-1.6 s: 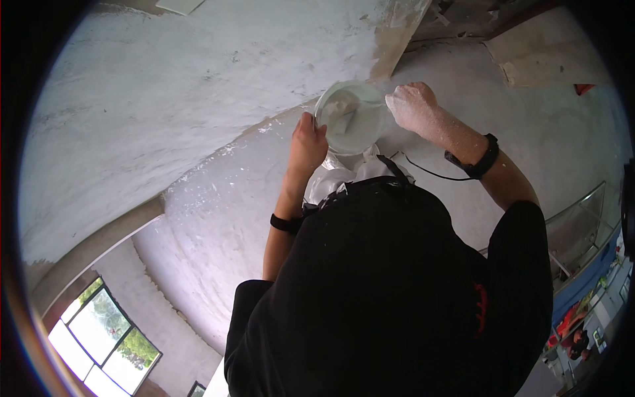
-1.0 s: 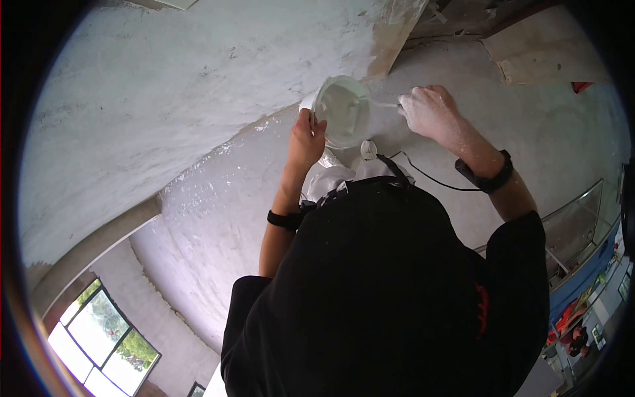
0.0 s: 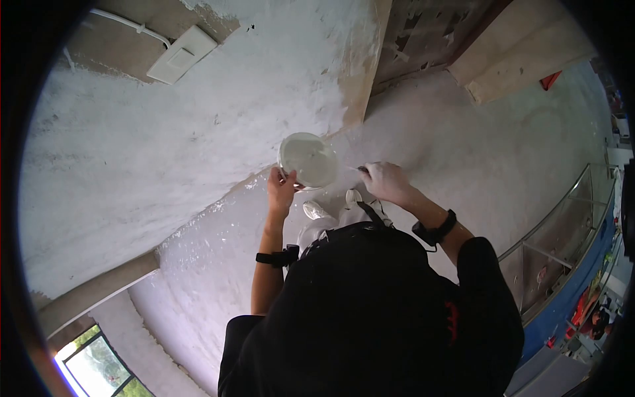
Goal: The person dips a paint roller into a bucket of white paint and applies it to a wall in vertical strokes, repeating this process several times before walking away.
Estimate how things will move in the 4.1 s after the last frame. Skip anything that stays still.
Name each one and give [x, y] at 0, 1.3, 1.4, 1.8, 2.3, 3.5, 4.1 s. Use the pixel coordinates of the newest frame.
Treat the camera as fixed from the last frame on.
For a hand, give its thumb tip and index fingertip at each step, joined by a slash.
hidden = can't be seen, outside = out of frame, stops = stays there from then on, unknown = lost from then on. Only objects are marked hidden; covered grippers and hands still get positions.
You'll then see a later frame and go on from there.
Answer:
white plastic paint bucket: [308, 161] [276, 180] [276, 178] [275, 173] [280, 175] [288, 185] [283, 182]
small paint roller: [344, 167] [377, 77] [380, 70] [398, 27] [381, 30] [333, 50] [337, 84]
left hand: [294, 171]/[290, 175] [263, 189]/[263, 192] [263, 186]/[262, 190] [262, 181]/[262, 183] [267, 185]/[266, 186] [276, 197]/[276, 202] [273, 193]/[272, 199]
right hand: [362, 173]/[369, 174] [386, 104]/[392, 110] [390, 99]/[396, 105] [407, 71]/[411, 86] [385, 72]/[388, 79] [343, 79]/[342, 85] [343, 107]/[346, 113]

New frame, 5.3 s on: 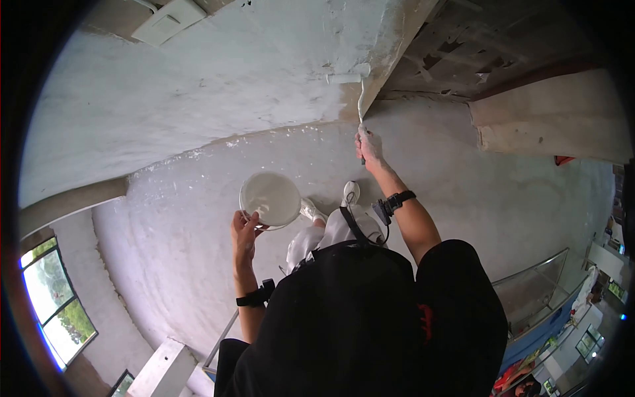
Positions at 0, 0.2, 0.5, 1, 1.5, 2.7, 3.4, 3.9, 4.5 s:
white plastic paint bucket: [270, 200] [268, 199] [266, 199] [266, 199] [260, 200] [265, 196] [288, 187] [287, 188] [286, 192]
small paint roller: [360, 102] [356, 107] [375, 98] [370, 104] [402, 87] [371, 107] [358, 112] [366, 97] [355, 102]
left hand: [256, 212]/[253, 217] [254, 211]/[251, 215] [253, 210]/[251, 213] [254, 210]/[252, 214] [250, 211]/[250, 214] [260, 210]/[258, 212] [286, 198]/[283, 199] stops
right hand: [360, 124]/[358, 138] [357, 123]/[354, 136] [373, 123]/[371, 134] [372, 121]/[371, 131] [405, 116]/[400, 128] [378, 124]/[376, 134] [369, 128]/[365, 138] [378, 124]/[372, 136] [364, 127]/[357, 138]

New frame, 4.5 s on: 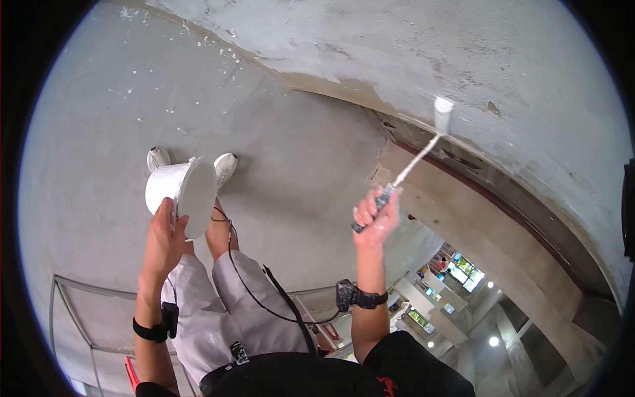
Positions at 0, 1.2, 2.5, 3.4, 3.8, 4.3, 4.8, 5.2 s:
white plastic paint bucket: [183, 197] [172, 161] [177, 159] [187, 153] [202, 159] [220, 175] [212, 170] [210, 170]
small paint roller: [421, 155] [364, 130] [397, 149] [389, 147] [339, 124] [408, 182] [327, 130] [329, 137]
left hand: [182, 218]/[175, 214] [155, 185]/[152, 191] [162, 179]/[158, 182] [170, 176]/[166, 178] [182, 183]/[177, 180] [198, 197]/[190, 196] [192, 191]/[184, 193] [191, 190]/[183, 190]
right hand: [399, 189]/[376, 194] [356, 158]/[339, 167] [391, 186]/[372, 191] [377, 177]/[359, 181] [330, 144]/[320, 152] [385, 210]/[368, 210] [314, 151]/[302, 157] [314, 158]/[302, 164]

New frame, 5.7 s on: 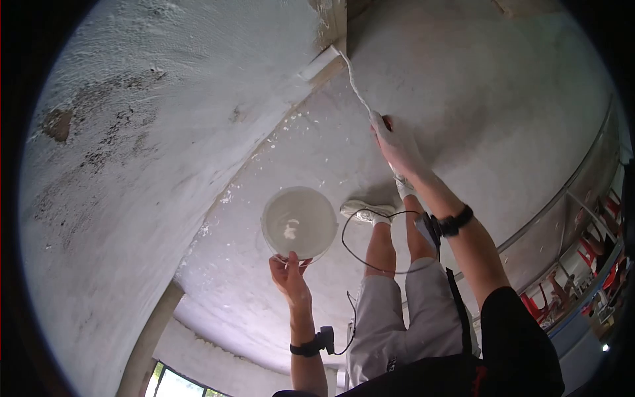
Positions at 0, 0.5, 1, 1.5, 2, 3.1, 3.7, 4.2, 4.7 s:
white plastic paint bucket: [299, 223] [299, 224] [305, 217] [303, 220] [302, 221] [325, 214] [328, 208] [336, 203] [334, 198]
small paint roller: [352, 82] [357, 77] [354, 77] [349, 72] [336, 73] [343, 197] [364, 216] [367, 199] [368, 193]
left hand: [291, 254]/[288, 255] [293, 251]/[289, 252] [295, 250]/[291, 252] [294, 250]/[290, 253] [293, 253]/[288, 255] [312, 241]/[310, 237] [322, 237]/[316, 234] [332, 230]/[325, 230] [334, 230]/[327, 233]
right hand: [373, 119]/[375, 134] [369, 112]/[373, 117] [375, 107]/[376, 127] [378, 114]/[378, 135] [373, 119]/[370, 132] [371, 198]/[384, 186] [383, 209]/[403, 224] [400, 213]/[408, 204] [398, 199]/[396, 191]

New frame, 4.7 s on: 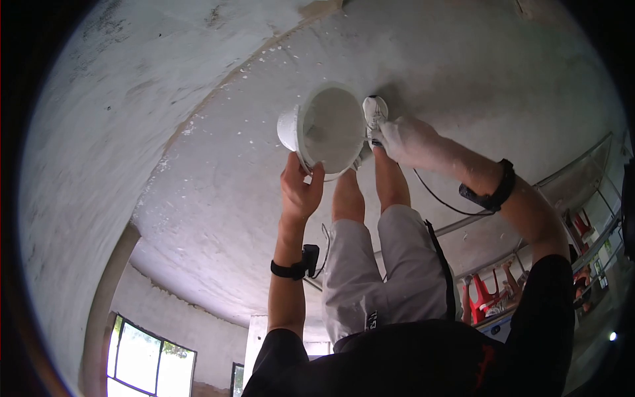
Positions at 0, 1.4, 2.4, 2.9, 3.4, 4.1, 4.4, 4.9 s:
white plastic paint bucket: [323, 129] [285, 128] [291, 139] [296, 145] [296, 150] [302, 154] [300, 163] [301, 172]
small paint roller: [357, 131] [344, 48] [316, 18] [324, 12] [312, 25] [300, 19] [300, 27] [304, 34]
left hand: [319, 164]/[310, 166] [281, 153]/[278, 153] [285, 164]/[281, 162] [290, 169]/[287, 166] [291, 175]/[288, 172] [297, 181]/[293, 173] [296, 186]/[291, 180] [298, 195]/[294, 188]
right hand: [388, 143]/[388, 136] [384, 98]/[382, 86] [339, 33]/[348, 40] [361, 46]/[362, 63] [327, 37]/[335, 45] [327, 67]/[323, 73] [322, 59]/[320, 66] [313, 47]/[317, 56]

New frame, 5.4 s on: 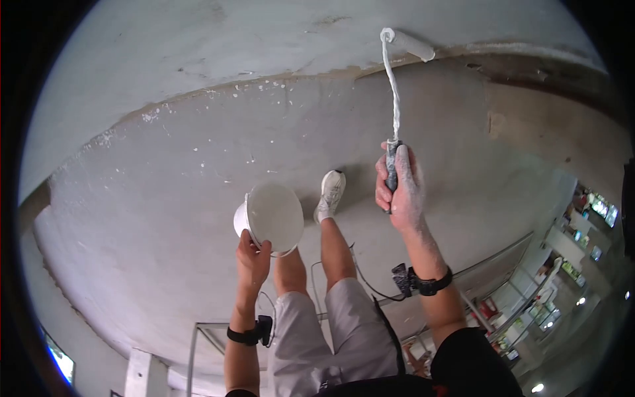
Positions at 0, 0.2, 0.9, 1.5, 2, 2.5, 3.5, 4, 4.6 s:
white plastic paint bucket: [270, 219] [267, 220] [249, 229] [256, 223] [263, 224] [268, 221] [271, 223] [283, 222] [240, 365]
small paint roller: [394, 89] [359, 82] [308, 93] [406, 86] [330, 94] [345, 95] [343, 97] [421, 93] [545, 105]
left hand: [265, 241]/[257, 241] [264, 243]/[255, 244] [251, 250]/[244, 254] [261, 245]/[253, 250] [265, 246]/[258, 250] [269, 243]/[263, 247] [272, 245]/[264, 249] [273, 250]/[268, 245] outside/[219, 383]
right hand: [401, 147]/[382, 145] [370, 135]/[355, 136] [318, 109]/[316, 118] [420, 142]/[399, 140] [342, 114]/[338, 122] [359, 118]/[351, 126] [351, 113]/[348, 122] [434, 137]/[419, 139] [539, 181]/[518, 173]

